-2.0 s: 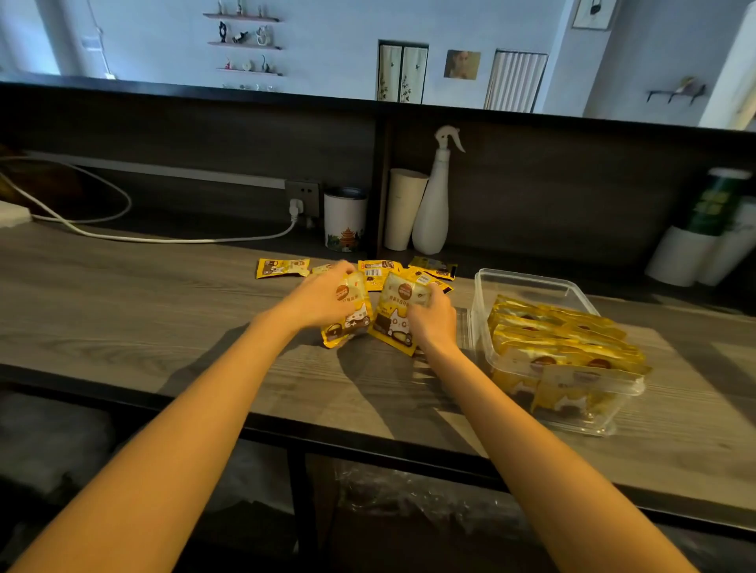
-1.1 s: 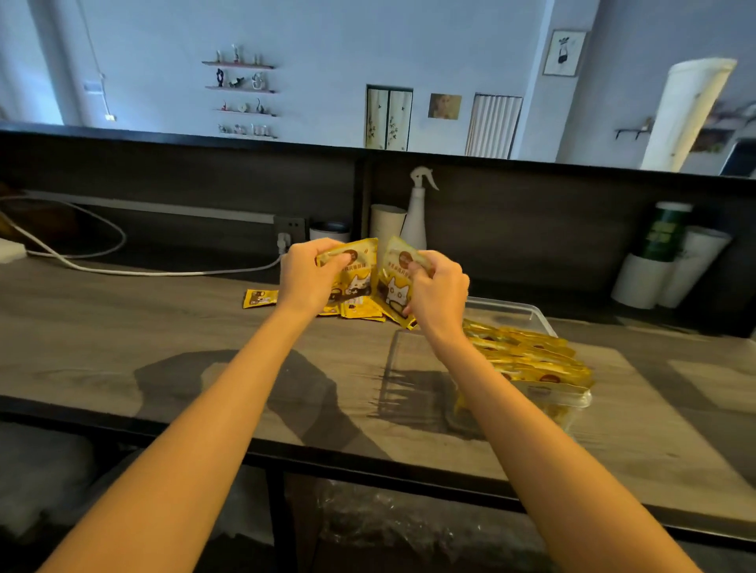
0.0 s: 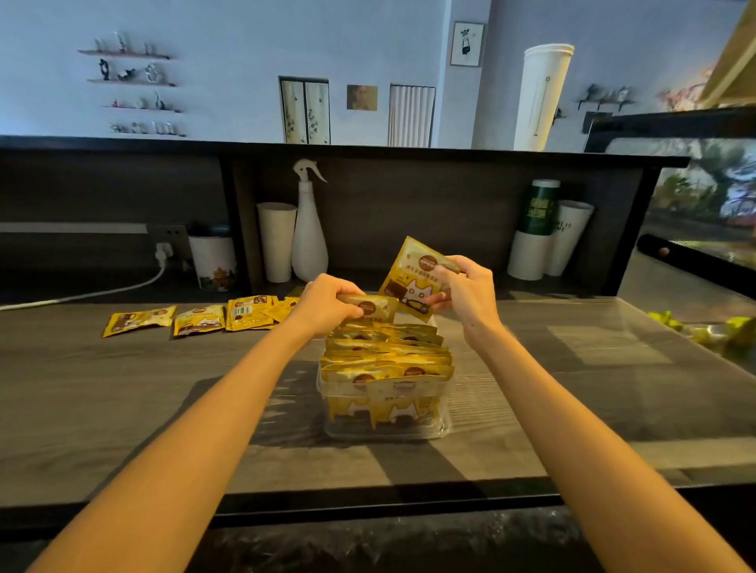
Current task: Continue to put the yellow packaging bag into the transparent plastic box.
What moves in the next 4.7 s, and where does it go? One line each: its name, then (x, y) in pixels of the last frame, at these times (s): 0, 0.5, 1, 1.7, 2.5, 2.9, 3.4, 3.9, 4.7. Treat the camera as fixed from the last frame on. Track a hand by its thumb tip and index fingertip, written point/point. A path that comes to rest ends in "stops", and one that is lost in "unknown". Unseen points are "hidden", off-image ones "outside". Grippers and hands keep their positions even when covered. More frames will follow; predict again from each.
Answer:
yellow snack packet: (371, 310) (366, 318) (364, 324) (362, 327) hidden hidden hidden hidden hidden
yellow snack packet: (417, 278) (401, 309) (401, 316) (403, 325) hidden hidden hidden hidden hidden
yellow snack packet: (139, 320) (139, 320) (139, 320) (139, 320) (139, 320) (139, 320) (134, 325) (146, 348) (142, 349)
yellow snack packet: (198, 319) (198, 319) (198, 319) (198, 319) (198, 319) (198, 319) (189, 326) (192, 342) (209, 325)
left hand: (362, 308)/(371, 298) (361, 310)/(372, 318) (358, 321)/(350, 324) (364, 305)/(363, 331) (178, 317)/(187, 332) (145, 344)/(156, 342) (137, 336)/(146, 333) (145, 357)/(121, 336) (117, 330)/(109, 334)
right hand: (438, 264)/(431, 261) (414, 301)/(403, 302) (422, 311)/(407, 313) (413, 311)/(409, 320) (224, 304)/(226, 305) (185, 333)/(197, 325) (191, 326)/(197, 335) (182, 352)/(201, 323) (207, 319)/(220, 331)

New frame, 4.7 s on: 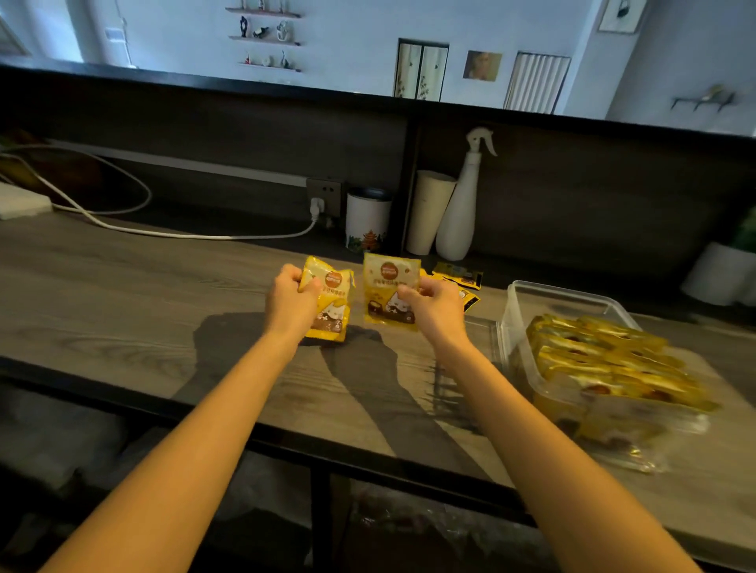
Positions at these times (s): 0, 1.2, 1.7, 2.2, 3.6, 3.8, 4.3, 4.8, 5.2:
yellow snack packet: (328, 300) (405, 255) (549, 258) (558, 277) (538, 320) (538, 320) (561, 313) stops
yellow snack packet: (391, 289) (459, 272) (613, 266) (617, 278) (634, 266) (636, 266) (633, 268) (618, 289) (620, 299)
left hand: (316, 278)/(316, 282) (398, 233)/(396, 227) (530, 245)/(549, 227) (547, 259)/(550, 248) (555, 314)/(560, 310) (559, 317)/(561, 311) (602, 306)/(602, 307) (585, 308)/(588, 310) (586, 309)/(593, 306)
right hand: (396, 284)/(400, 298) (472, 243)/(470, 249) (648, 239)/(635, 244) (656, 261)/(643, 265) (690, 254)/(677, 256) (692, 255)/(679, 257) (685, 257)/(671, 258) (660, 277)/(647, 280) (647, 296)/(624, 283)

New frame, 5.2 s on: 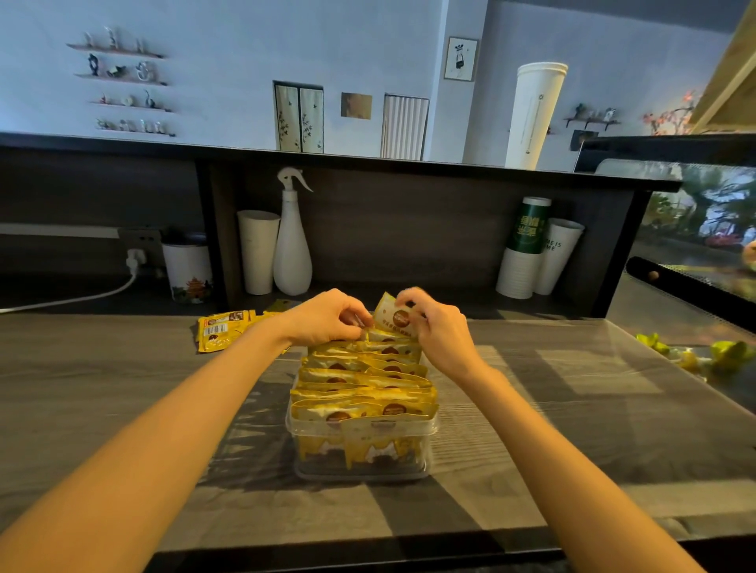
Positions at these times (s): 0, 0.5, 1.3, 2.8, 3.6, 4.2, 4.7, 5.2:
yellow snack packet: (352, 337) (345, 330) (344, 309) (345, 344) (348, 345) (347, 339) (346, 347) (345, 341)
yellow snack packet: (396, 317) (382, 331) (388, 322) (388, 344) (393, 347) (390, 340) (389, 347) (387, 341)
left hand: (366, 332)/(376, 327) (353, 321)/(358, 324) (342, 278)/(351, 276) (361, 326)/(361, 342) (363, 316)/(373, 326) (358, 317)/(364, 334) (361, 323)/(362, 344) (351, 315)/(356, 330)
right hand: (411, 310)/(395, 301) (382, 327)/(382, 337) (395, 330)/(387, 321) (390, 324)/(376, 341) (397, 333)/(384, 343) (392, 321)/(383, 332) (390, 330)/(385, 348) (386, 320)/(382, 333)

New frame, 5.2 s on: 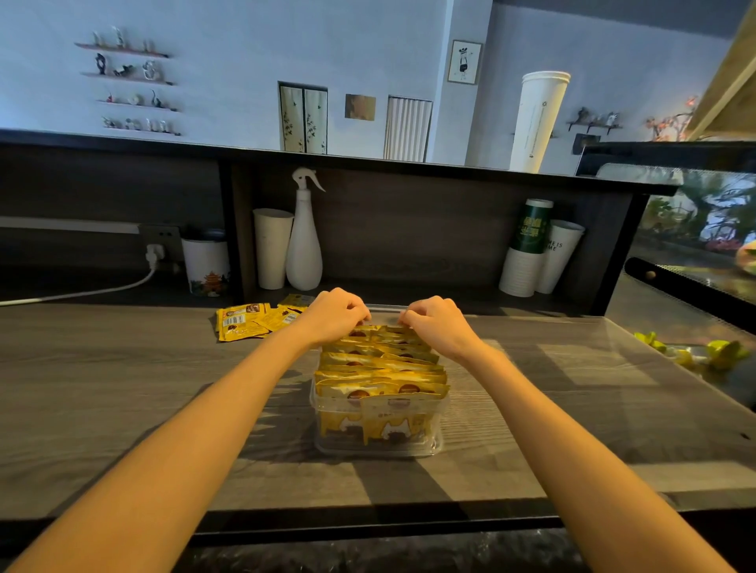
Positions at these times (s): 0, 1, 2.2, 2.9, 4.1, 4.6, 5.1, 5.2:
yellow snack packet: (241, 321) (241, 321) (219, 357) (182, 356) (308, 270) (346, 283) (362, 300) (362, 313)
yellow snack packet: (283, 317) (283, 317) (239, 338) (242, 349) (363, 273) (405, 290) (411, 294) (409, 295)
left hand: (366, 306)/(370, 320) (179, 334)/(192, 333) (197, 368)/(199, 355) (158, 348)/(156, 352) (284, 259)/(290, 258) (326, 269)/(328, 266) (343, 294)/(351, 293) (345, 308)/(353, 310)
right hand: (399, 311)/(394, 324) (224, 332)/(237, 319) (239, 330)/(246, 325) (239, 360)/(254, 337) (376, 255)/(372, 253) (422, 280)/(415, 273) (427, 284)/(421, 278) (426, 288)/(420, 281)

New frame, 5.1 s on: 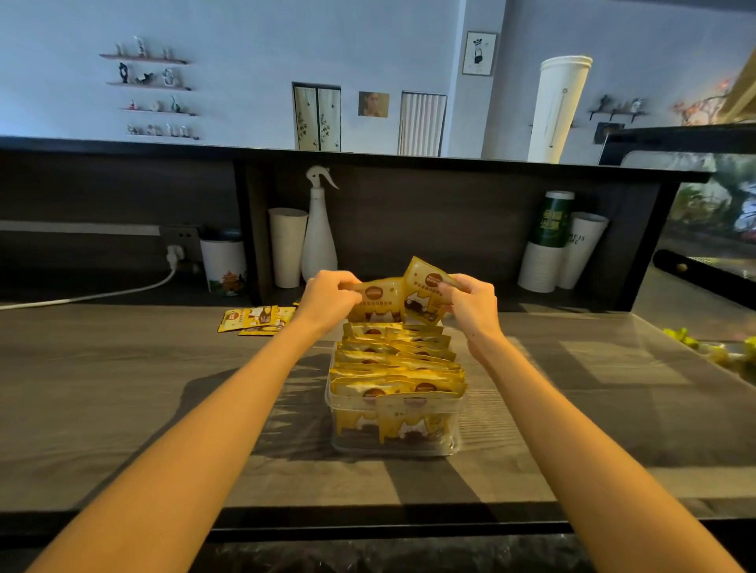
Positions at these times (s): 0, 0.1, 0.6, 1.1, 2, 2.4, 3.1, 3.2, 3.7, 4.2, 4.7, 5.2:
yellow snack packet: (377, 298) (377, 311) (370, 327) (376, 325) (377, 324) hidden hidden hidden hidden hidden hidden hidden
yellow snack packet: (426, 291) (424, 292) (410, 314) (411, 318) (414, 322) hidden hidden hidden hidden hidden hidden hidden
yellow snack packet: (247, 318) (247, 318) (247, 318) (247, 318) (247, 318) (247, 318) (247, 318) (247, 318) (254, 318) (265, 313) (220, 289) (192, 320)
left hand: (357, 292)/(366, 290) (359, 306)/(367, 308) (349, 313)/(357, 334) (367, 316)/(362, 325) (382, 302)/(387, 323) (374, 297)/(375, 318) (189, 318)/(199, 324) (191, 326)/(200, 333) (230, 312)/(219, 309) (259, 319)/(224, 306) (207, 288)/(205, 291) (175, 293)/(182, 290)
right hand: (443, 281)/(437, 274) (441, 284)/(435, 277) (422, 304)/(412, 302) (423, 310)/(411, 317) (418, 303)/(419, 325) (420, 287)/(426, 313) (233, 320)/(238, 314) (243, 332)/(249, 331) (264, 327)/(295, 319) (270, 320)/(280, 316) (259, 320)/(266, 312) (257, 348)/(251, 347)

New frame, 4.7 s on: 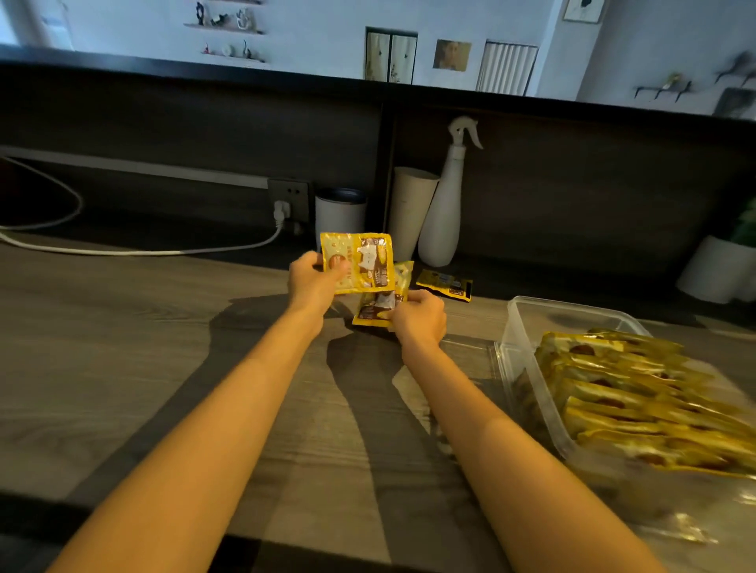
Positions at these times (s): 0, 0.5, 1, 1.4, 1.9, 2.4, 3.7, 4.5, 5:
yellow snack packet: (358, 262) (347, 302) (355, 375) (363, 374) (357, 379) (439, 278) (570, 318) (572, 327) (562, 319)
yellow snack packet: (385, 301) (408, 303) (401, 349) (404, 355) (407, 364) (486, 274) (606, 308) (620, 336) (624, 331)
left hand: (346, 260)/(344, 263) (340, 269)/(340, 264) (373, 337)/(365, 314) (385, 350)/(385, 332) (382, 357)/(376, 356) (458, 249)/(447, 255) (572, 324)/(560, 335) (573, 321)/(575, 337) (564, 300)/(565, 311)
right hand: (397, 303)/(401, 294) (420, 345)/(423, 348) (423, 383)/(413, 381) (421, 392)/(417, 388) (423, 353)/(415, 340) (540, 241)/(523, 267) (647, 297)/(626, 293) (637, 317)/(624, 338) (639, 292)/(613, 310)

